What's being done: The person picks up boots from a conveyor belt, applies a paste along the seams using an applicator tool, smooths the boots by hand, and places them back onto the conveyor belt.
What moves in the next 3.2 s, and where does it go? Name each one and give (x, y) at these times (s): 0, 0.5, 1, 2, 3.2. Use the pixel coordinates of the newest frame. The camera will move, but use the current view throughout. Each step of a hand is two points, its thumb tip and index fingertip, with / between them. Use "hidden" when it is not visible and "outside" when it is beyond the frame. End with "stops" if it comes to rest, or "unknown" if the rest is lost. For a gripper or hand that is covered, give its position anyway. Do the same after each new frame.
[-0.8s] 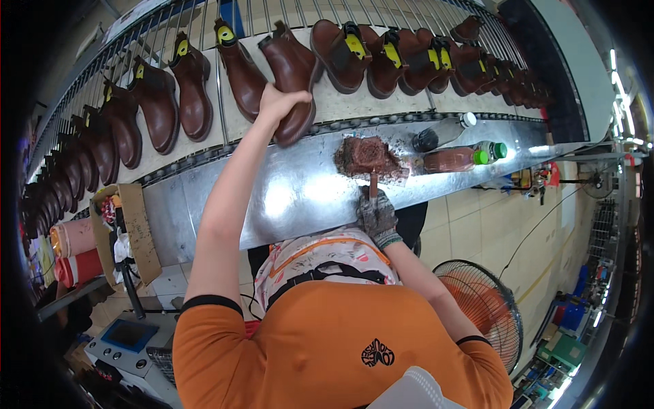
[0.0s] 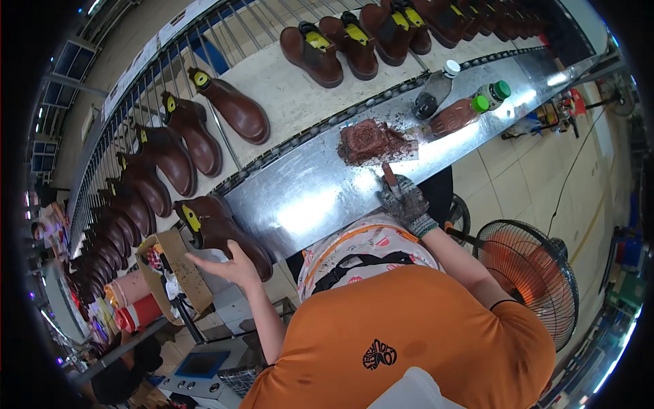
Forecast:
brown leather ankle boot: (353, 47) (353, 47) (371, 35) (262, 202) (264, 201)
paste-covered applicator stick: (389, 175) (380, 171) (380, 173) (391, 155) (393, 158)
left hand: (234, 238)/(198, 245) (364, 49)/(392, 34) (354, 35)/(366, 18) (234, 202)/(225, 197) (235, 197)/(225, 192)
right hand: (382, 194)/(383, 179) (378, 188)/(379, 176) (376, 191)/(375, 163) (383, 179)/(389, 166) (392, 188)/(400, 165)

